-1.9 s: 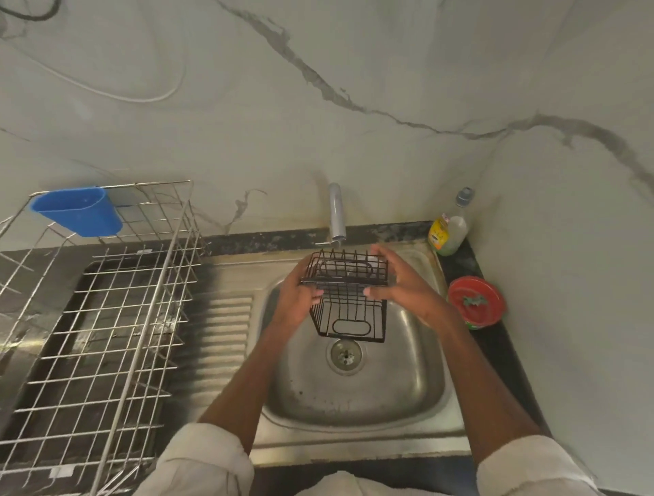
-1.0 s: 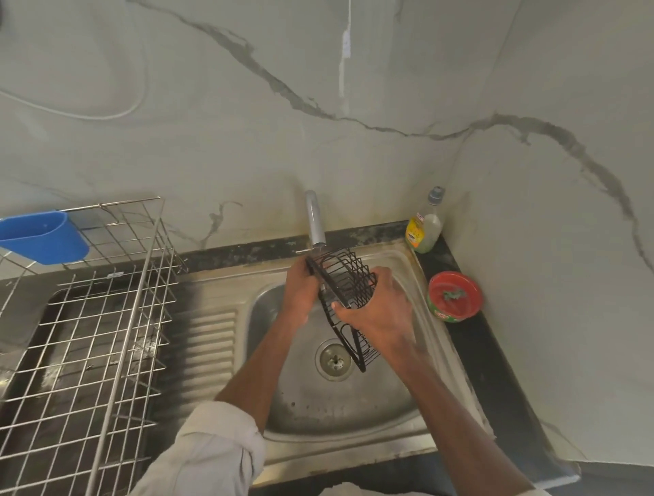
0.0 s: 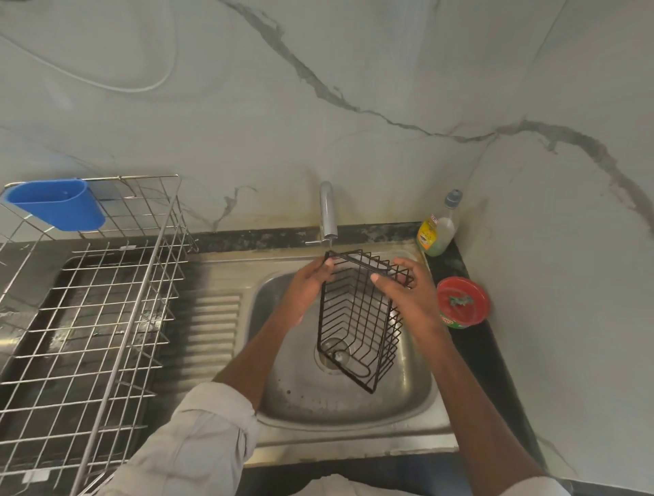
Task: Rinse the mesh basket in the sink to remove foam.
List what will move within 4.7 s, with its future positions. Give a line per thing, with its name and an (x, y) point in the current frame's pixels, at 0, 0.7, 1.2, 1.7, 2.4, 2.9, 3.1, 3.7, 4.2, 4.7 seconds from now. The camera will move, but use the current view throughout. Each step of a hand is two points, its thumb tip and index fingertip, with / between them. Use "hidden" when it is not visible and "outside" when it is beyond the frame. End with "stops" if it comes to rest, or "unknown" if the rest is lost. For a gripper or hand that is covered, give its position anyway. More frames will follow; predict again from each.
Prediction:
black wire mesh basket: (361, 317) (332, 328) (317, 313) (341, 316) (367, 321) (363, 313) (362, 303) (352, 294) (347, 298) (351, 303)
left hand: (331, 262)/(341, 260) (303, 283)/(304, 287) (269, 279)/(266, 283) (295, 276)/(284, 277) (325, 281)/(330, 294) (335, 288)/(346, 281) (336, 273)/(350, 264) (290, 263)/(304, 267) (326, 269)/(306, 254) (317, 279)/(316, 273)
right hand: (372, 276)/(391, 261) (355, 268)/(343, 302) (335, 263)/(318, 277) (348, 277)/(339, 283) (384, 275)/(379, 286) (392, 270)/(407, 258) (387, 276)/(411, 248) (399, 268)/(395, 286) (387, 304)/(364, 330) (388, 303)/(372, 328)

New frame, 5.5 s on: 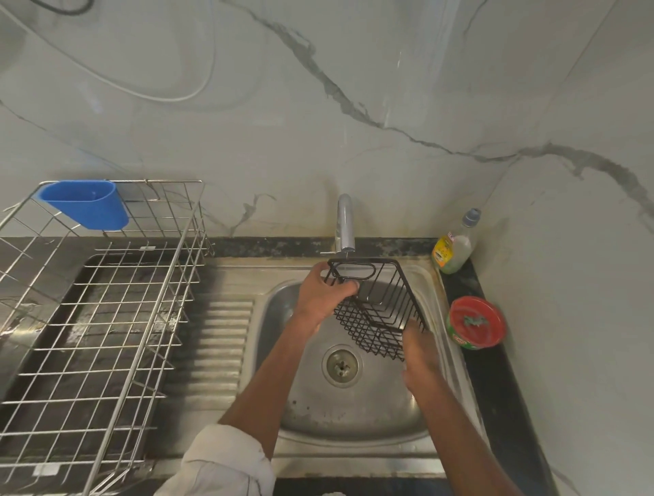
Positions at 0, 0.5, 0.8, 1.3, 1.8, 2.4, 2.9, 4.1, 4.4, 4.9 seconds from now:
black wire mesh basket: (375, 308) (386, 323) (387, 311) (362, 308) (362, 312) (343, 302) (327, 308) (385, 292) (367, 320) (349, 334)
left hand: (358, 284)/(337, 265) (375, 284)/(365, 260) (378, 306)/(375, 264) (339, 282)/(356, 284) (368, 336)/(356, 284) (342, 332)/(324, 290) (306, 332)/(302, 288) (352, 273)/(360, 258) (340, 284)/(344, 269) (335, 275)/(331, 294)
right hand: (411, 317)/(414, 328) (412, 312)/(407, 299) (404, 301)/(399, 303) (391, 295)/(388, 299) (374, 292)/(373, 294) (346, 289)/(344, 292) (353, 250)/(346, 263) (407, 269)/(432, 264) (407, 264)/(407, 273) (378, 293)/(375, 306)

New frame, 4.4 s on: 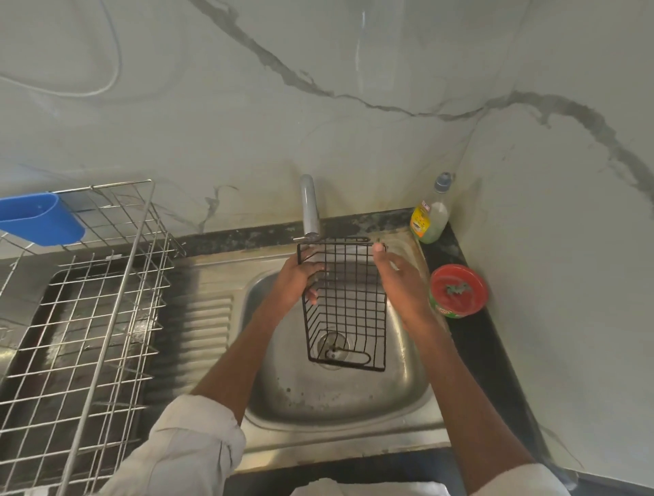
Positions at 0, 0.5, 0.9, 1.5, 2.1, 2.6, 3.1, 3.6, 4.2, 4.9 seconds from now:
black wire mesh basket: (344, 304) (327, 320) (335, 322) (308, 319) (351, 304) (360, 283) (331, 288) (303, 299) (302, 300) (318, 305)
left hand: (314, 269)/(317, 253) (304, 263)/(305, 281) (292, 266)/(303, 282) (267, 274)/(281, 293) (324, 268)/(331, 260) (332, 253)/(340, 242) (285, 274)/(295, 257) (279, 324)/(259, 280) (317, 297)/(266, 290) (311, 308)/(282, 286)
right hand: (375, 243)/(381, 250) (350, 275)/(352, 288) (366, 279)/(359, 298) (334, 279)/(330, 295) (348, 326)/(376, 273) (357, 330)/(386, 281) (350, 323)/(352, 268) (330, 286)/(316, 248) (312, 267)/(312, 258) (344, 268)/(338, 254)

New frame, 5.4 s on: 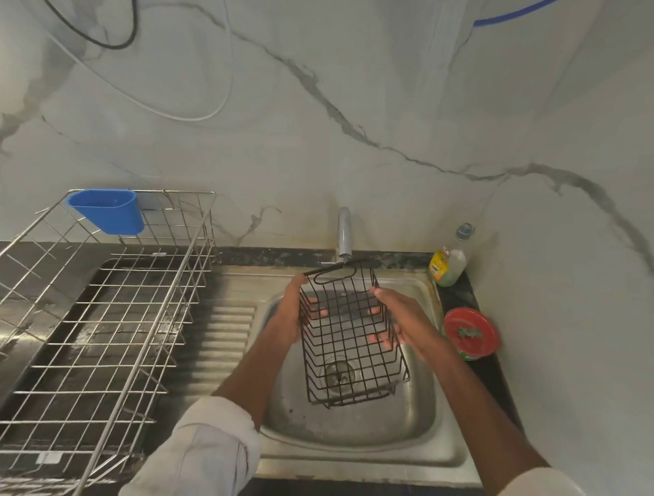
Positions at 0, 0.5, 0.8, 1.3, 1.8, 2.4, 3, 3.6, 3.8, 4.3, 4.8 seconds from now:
black wire mesh basket: (350, 333) (325, 339) (356, 335) (357, 328) (354, 327) (346, 317) (347, 307) (375, 314) (365, 331) (353, 346) (318, 311)
left hand: (308, 281)/(324, 302) (296, 294)/(297, 305) (325, 291)/(331, 305) (340, 279)/(347, 299) (334, 298)/(347, 328) (322, 284)/(319, 293) (325, 276)/(329, 278) (362, 293)/(371, 282) (348, 314)/(354, 291) (335, 321)/(336, 326) (303, 312)/(297, 296)
right hand: (376, 288)/(371, 288) (355, 296)/(354, 309) (391, 296)/(384, 314) (387, 294)/(394, 296) (372, 297)/(379, 308) (386, 325)/(377, 333) (382, 305)/(379, 315) (409, 308)/(392, 322) (393, 341)/(391, 341) (387, 368)/(385, 334) (356, 317)/(349, 297)

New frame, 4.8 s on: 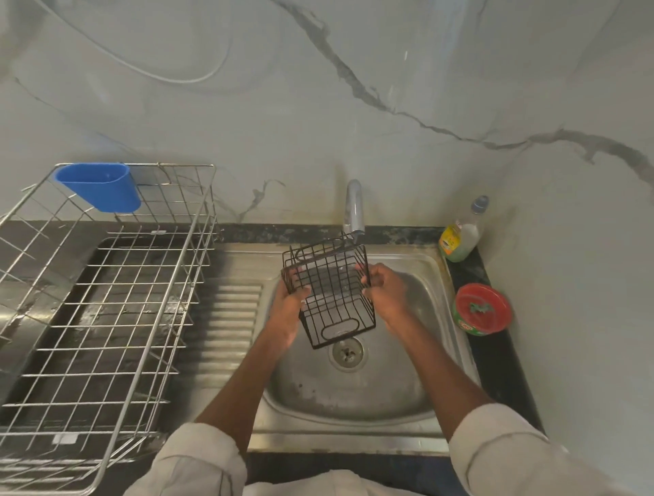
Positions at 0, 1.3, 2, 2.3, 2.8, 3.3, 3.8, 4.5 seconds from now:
black wire mesh basket: (329, 289) (318, 312) (325, 312) (347, 305) (373, 310) (377, 318) (368, 321) (369, 301)
left hand: (314, 291)/(307, 274) (311, 331)/(289, 305) (315, 327)/(298, 301) (324, 314)/(324, 285) (327, 245)/(336, 256) (329, 231)/(331, 243) (314, 312)/(335, 336) (313, 282)/(325, 300)
right hand: (368, 295)/(360, 275) (363, 224)/(355, 228) (362, 241)/(353, 245) (365, 263)/(366, 256) (406, 292)/(397, 271) (405, 319)/(403, 289) (407, 325)/(413, 280) (407, 302)/(426, 278)

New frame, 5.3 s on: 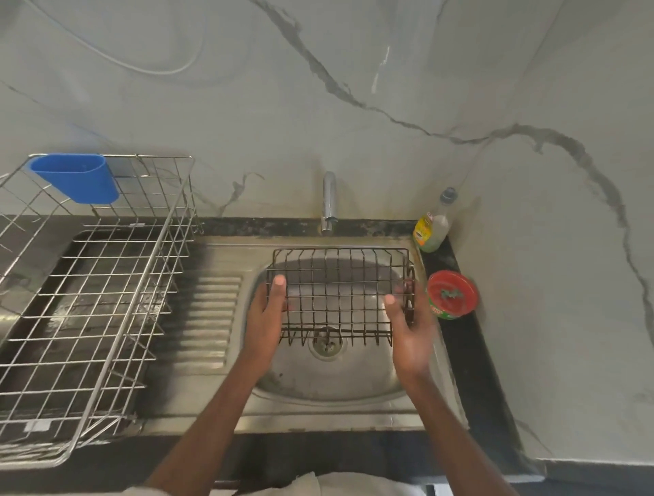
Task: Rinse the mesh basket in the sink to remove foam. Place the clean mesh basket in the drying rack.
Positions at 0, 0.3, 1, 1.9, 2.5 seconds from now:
black wire mesh basket: (340, 296) (337, 311) (337, 302) (68, 199) (65, 286)
left hand: (283, 276)/(293, 289) (304, 297)/(298, 306) (282, 328)/(262, 304) outside/(25, 194) (32, 261)/(45, 256)
right hand: (382, 295)/(391, 284) (380, 298)/(385, 289) (364, 312)/(394, 297) (45, 132)/(132, 159) (90, 249)/(124, 257)

